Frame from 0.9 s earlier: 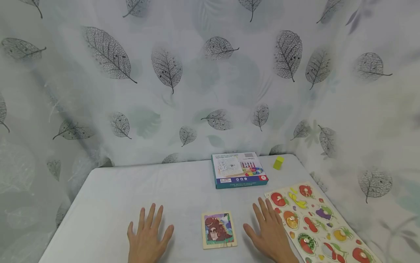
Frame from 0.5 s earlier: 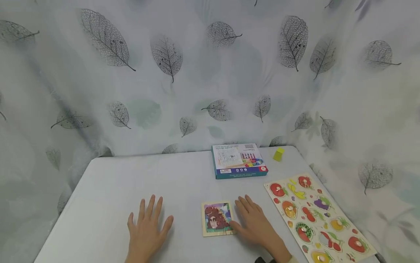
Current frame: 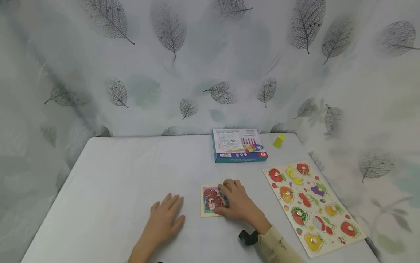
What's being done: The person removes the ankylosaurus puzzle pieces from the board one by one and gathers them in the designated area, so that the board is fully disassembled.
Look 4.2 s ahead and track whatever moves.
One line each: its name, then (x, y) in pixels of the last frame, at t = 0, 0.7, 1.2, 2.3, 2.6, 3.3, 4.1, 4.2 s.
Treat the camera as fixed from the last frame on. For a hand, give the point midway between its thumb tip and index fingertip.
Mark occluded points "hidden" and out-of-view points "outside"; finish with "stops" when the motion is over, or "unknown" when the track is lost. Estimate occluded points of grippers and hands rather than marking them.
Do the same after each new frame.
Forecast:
left hand: (185, 207) (214, 218) stops
right hand: (217, 199) (208, 191) stops

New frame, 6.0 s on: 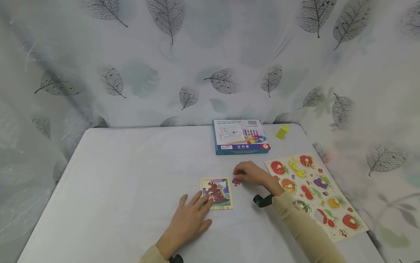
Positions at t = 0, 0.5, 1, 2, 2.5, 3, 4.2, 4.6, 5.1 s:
purple and brown edge puzzle piece: (216, 183) (216, 183) (214, 183) (235, 171) (248, 180) stops
lilac and green corner puzzle piece: (224, 183) (224, 183) (224, 183) (224, 183) (224, 183) (224, 183) (223, 182) (223, 181) (251, 177)
right hand: (236, 177) (224, 176) (215, 185) (236, 172) (249, 177) (239, 174) (222, 185) (223, 183) (252, 175)

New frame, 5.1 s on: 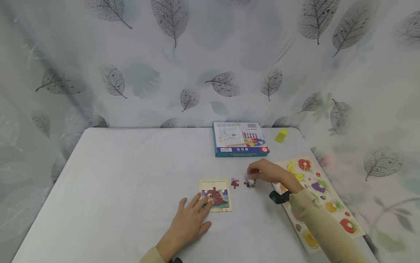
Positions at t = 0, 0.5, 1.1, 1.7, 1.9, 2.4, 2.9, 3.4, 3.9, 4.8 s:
lilac and green corner puzzle piece: (251, 179) (264, 186) stops
dinosaur face puzzle piece: (206, 194) (206, 194) (206, 194) (206, 194) (206, 194) (206, 194) (205, 194) (205, 195) (207, 191) (237, 193)
right hand: (251, 178) (263, 181) (258, 175) (209, 195) (210, 195) (211, 195) (210, 194) (210, 195) (211, 188) (239, 192)

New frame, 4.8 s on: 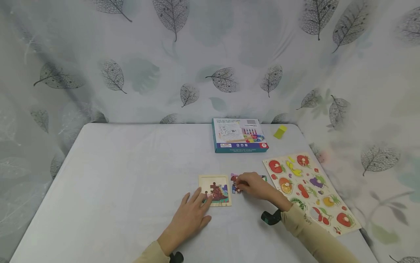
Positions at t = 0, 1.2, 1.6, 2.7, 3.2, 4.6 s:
brown dinosaur body puzzle piece: (215, 189) (215, 189) (215, 187) (248, 190) (251, 190) hidden
blue and brown edge puzzle piece: (224, 188) (224, 188) (224, 188) (224, 188) (224, 188) (233, 183)
right hand: (239, 187) (217, 189) (216, 188) (250, 185) (252, 185) (235, 185)

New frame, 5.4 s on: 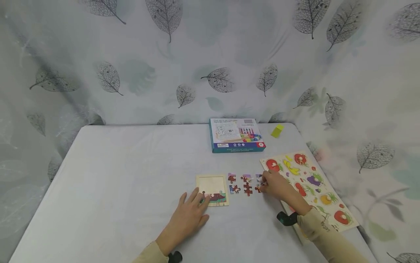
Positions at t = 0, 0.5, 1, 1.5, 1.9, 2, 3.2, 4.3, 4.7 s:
green and brown corner puzzle piece: hidden (205, 198) (205, 198) (205, 197) (204, 198) (204, 197) (238, 202) stops
right hand: (262, 186) (214, 196) (210, 199) (210, 198) (208, 198) (208, 198) (239, 197) (218, 198) (224, 194)

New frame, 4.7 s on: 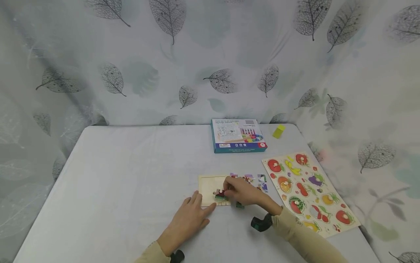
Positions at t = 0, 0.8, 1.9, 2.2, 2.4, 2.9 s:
brown and green edge puzzle piece: (221, 194) (253, 202) hidden hidden (254, 204) (254, 204)
teal corner puzzle piece: (224, 200) (224, 200) (222, 197) (224, 196) (236, 189) (268, 202)
right hand: (226, 193) (258, 199) (222, 196) (224, 196) (238, 191) (267, 199)

